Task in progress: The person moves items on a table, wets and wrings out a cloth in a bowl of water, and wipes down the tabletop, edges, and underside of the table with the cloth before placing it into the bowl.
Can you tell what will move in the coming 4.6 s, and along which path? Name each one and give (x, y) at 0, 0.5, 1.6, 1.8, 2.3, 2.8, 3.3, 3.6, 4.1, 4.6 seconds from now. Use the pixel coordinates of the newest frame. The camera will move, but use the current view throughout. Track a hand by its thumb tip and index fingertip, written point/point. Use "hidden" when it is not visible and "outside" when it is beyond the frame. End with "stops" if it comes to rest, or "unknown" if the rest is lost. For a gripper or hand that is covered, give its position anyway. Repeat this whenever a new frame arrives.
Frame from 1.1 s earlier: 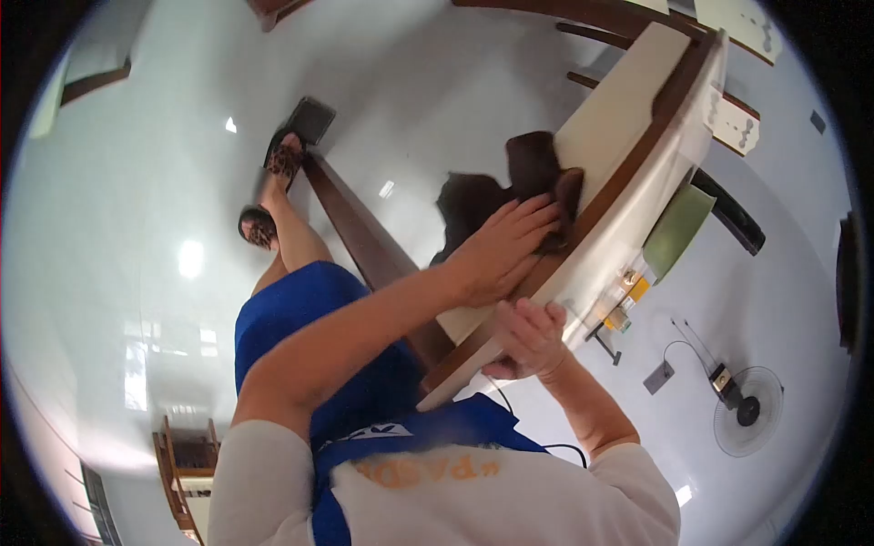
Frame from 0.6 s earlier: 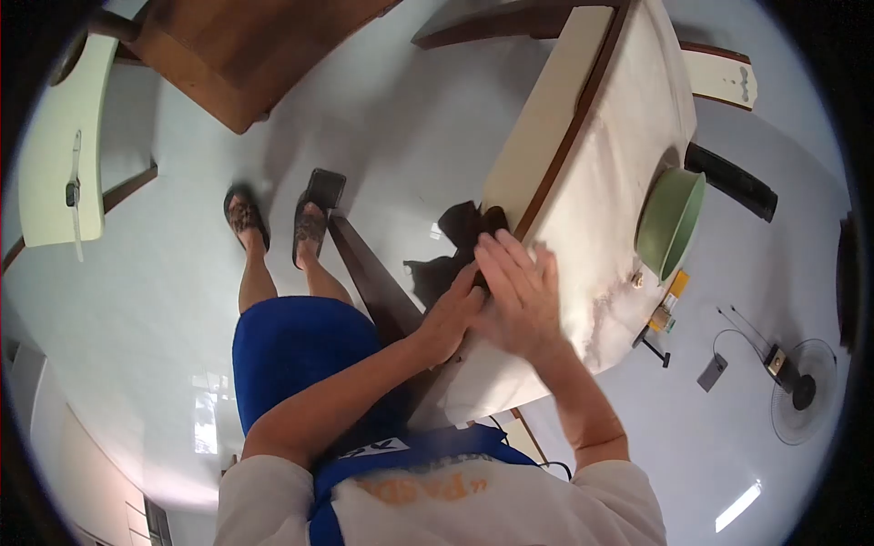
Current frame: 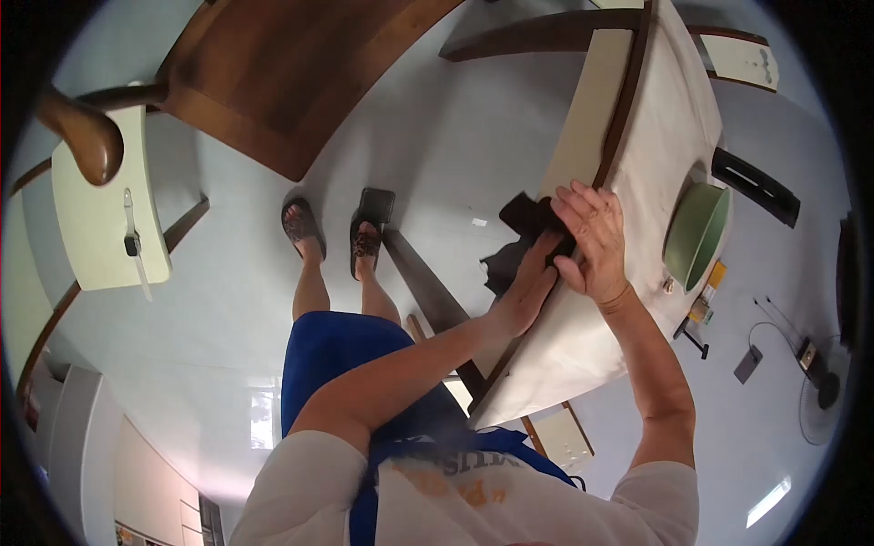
dark brown cloth: (523, 240) (580, 101) outside (612, 12) (627, 20) (573, 37) (562, 34) (676, 46) (706, 129) (701, 93)
left hand: (556, 266)/(558, 231) (614, 115)/(604, 98) outside/(632, 17) (606, 5)/(603, 23) (626, 19)/(617, 27) (574, 38)/(572, 47) (566, 31)/(557, 38) (695, 56)/(682, 73) (725, 144)/(718, 157) (707, 93)/(700, 99)
right hand: (548, 253)/(557, 201) (551, 256)/(562, 196) (632, 149)/(651, 120) (676, 89)/(697, 84) (681, 88)/(698, 89) (654, 90)/(666, 95) (656, 97)/(658, 111) (663, 93)/(667, 98) (655, 87)/(666, 88) (693, 101)/(698, 93)

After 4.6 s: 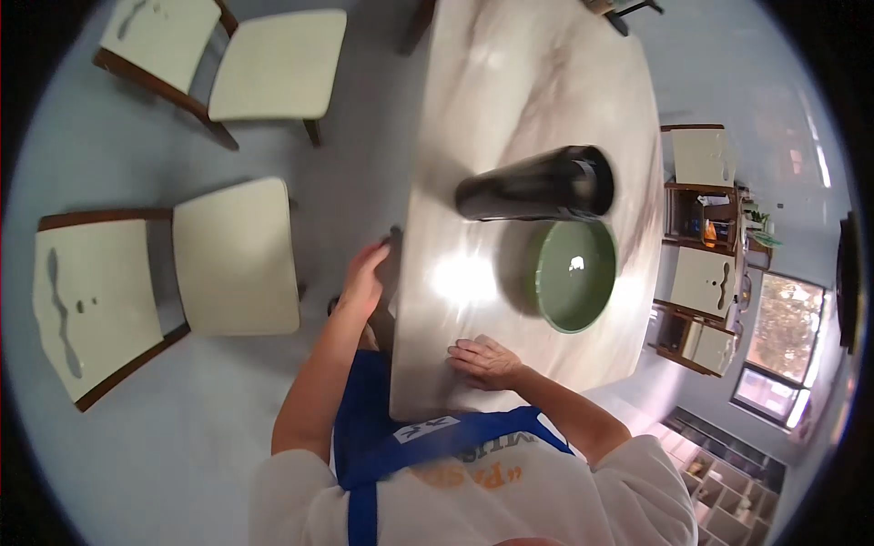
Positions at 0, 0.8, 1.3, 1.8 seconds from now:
dark brown cloth: (391, 259) (609, 325) (601, 274) (573, 301)
left hand: (382, 247)/(390, 239) (616, 303)/(611, 287) (745, 495)/(757, 480) outside/(712, 536)
right hand: (470, 377)/(452, 361) (632, 319)/(630, 306) (576, 337)/(578, 310) (574, 323)/(578, 299)

